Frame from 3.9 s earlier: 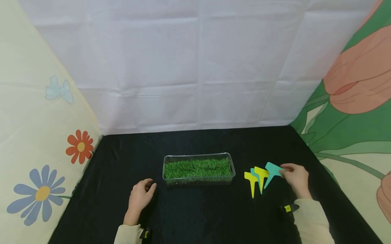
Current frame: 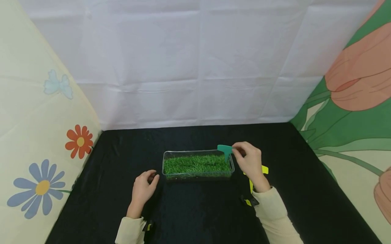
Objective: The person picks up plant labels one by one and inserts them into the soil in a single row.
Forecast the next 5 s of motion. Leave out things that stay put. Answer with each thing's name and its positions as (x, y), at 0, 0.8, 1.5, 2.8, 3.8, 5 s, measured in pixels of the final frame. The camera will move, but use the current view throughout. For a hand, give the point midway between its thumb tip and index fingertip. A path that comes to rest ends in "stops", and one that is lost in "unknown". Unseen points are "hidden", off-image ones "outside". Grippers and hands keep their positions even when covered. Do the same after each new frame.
teal T-shaped plant label: (226, 150) (212, 149) (208, 150) (208, 150) (207, 151) (206, 152)
right hand: (241, 148) (226, 146) (221, 147) (221, 146) (221, 148) (218, 150)

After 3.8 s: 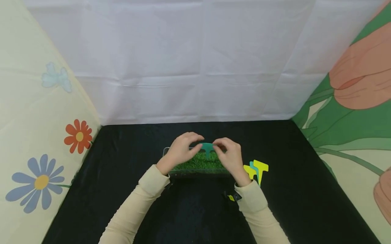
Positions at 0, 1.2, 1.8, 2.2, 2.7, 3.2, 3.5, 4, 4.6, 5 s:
teal T-shaped plant label: (208, 148) (206, 150) (202, 148) (198, 148) (191, 146) (183, 146) (179, 148) (175, 152) (175, 157) (175, 157)
left hand: (212, 143) (216, 147) (211, 145) (208, 144) (200, 142) (191, 143) (187, 145) (184, 149) (184, 153) (184, 154)
right hand: (221, 145) (218, 148) (224, 150) (234, 156) (242, 161) (248, 163) (249, 163) (251, 163) stops

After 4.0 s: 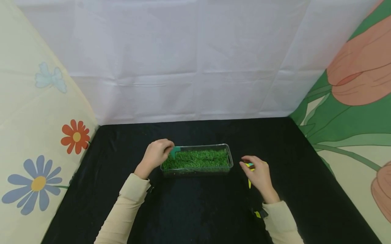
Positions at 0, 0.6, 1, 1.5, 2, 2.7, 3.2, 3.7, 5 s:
left hand: (182, 148) (182, 152) (182, 153) (182, 153) (183, 153) (183, 153) (183, 154) (183, 153) (160, 156)
right hand: (249, 161) (251, 163) (251, 164) (251, 165) (252, 165) (252, 165) (252, 166) (254, 166) (261, 165)

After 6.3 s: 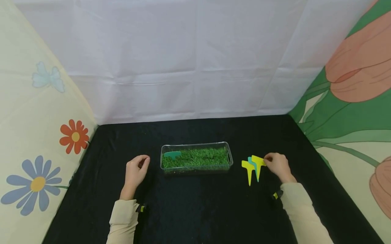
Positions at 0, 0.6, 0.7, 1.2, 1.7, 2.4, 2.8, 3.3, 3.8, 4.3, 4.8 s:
yellow T-shaped plant label: (258, 163) (259, 163) (259, 163) (258, 163) (259, 163) (258, 163) (258, 161) (259, 156) (258, 152) (258, 150) (255, 148)
right hand: (273, 159) (273, 163) (273, 163) (274, 164) (274, 164) (275, 160) (275, 157) (277, 153) (277, 149) (278, 147) (276, 144)

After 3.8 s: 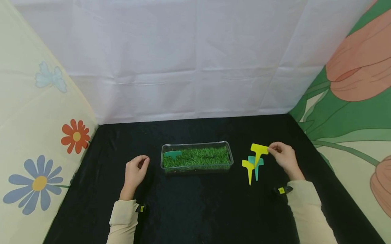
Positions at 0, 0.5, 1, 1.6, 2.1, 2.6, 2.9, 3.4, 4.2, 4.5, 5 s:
yellow T-shaped plant label: (258, 151) (258, 149) (255, 146) (247, 144) (242, 144) (238, 144) (236, 144) (235, 142) (231, 143) stops
left hand: (156, 159) (156, 159) (156, 160) (156, 159) (156, 159) (159, 156) (163, 152) (168, 149) (193, 145) (200, 144) (210, 142)
right hand: (277, 148) (278, 146) (276, 144) (268, 141) (261, 142) (257, 141) (255, 141) (253, 139) (250, 139) stops

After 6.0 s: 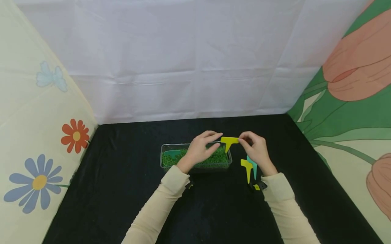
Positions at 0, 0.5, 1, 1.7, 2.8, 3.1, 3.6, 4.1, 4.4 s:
yellow T-shaped plant label: (229, 142) (228, 143) (227, 144) (223, 143) (206, 143) (201, 143) (194, 143) (188, 148) (187, 150)
left hand: (229, 139) (233, 138) (233, 141) (227, 140) (210, 139) (205, 140) (197, 141) (193, 145) (192, 147)
right hand: (247, 139) (246, 139) (245, 140) (255, 152) (259, 160) stops

